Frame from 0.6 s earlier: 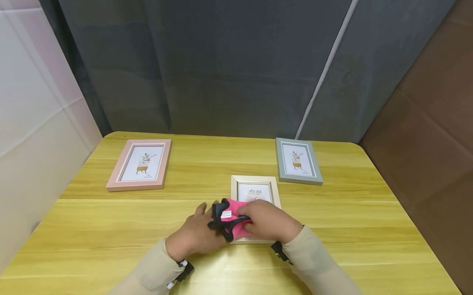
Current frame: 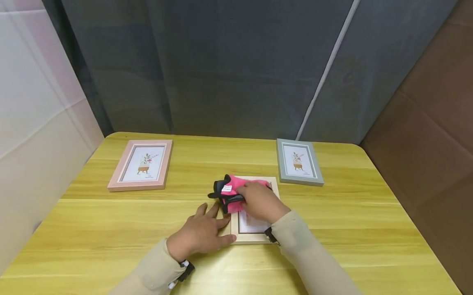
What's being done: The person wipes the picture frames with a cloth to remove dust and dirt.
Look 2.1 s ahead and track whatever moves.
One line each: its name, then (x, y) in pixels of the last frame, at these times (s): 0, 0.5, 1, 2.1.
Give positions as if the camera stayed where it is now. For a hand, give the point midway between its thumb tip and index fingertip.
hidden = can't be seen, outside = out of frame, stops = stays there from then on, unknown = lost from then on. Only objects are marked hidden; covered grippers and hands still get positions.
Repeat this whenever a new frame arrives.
pink cloth with black trim: (233, 193) (231, 217) (233, 191) hidden
right hand: (228, 199) (233, 221) (228, 197) unknown

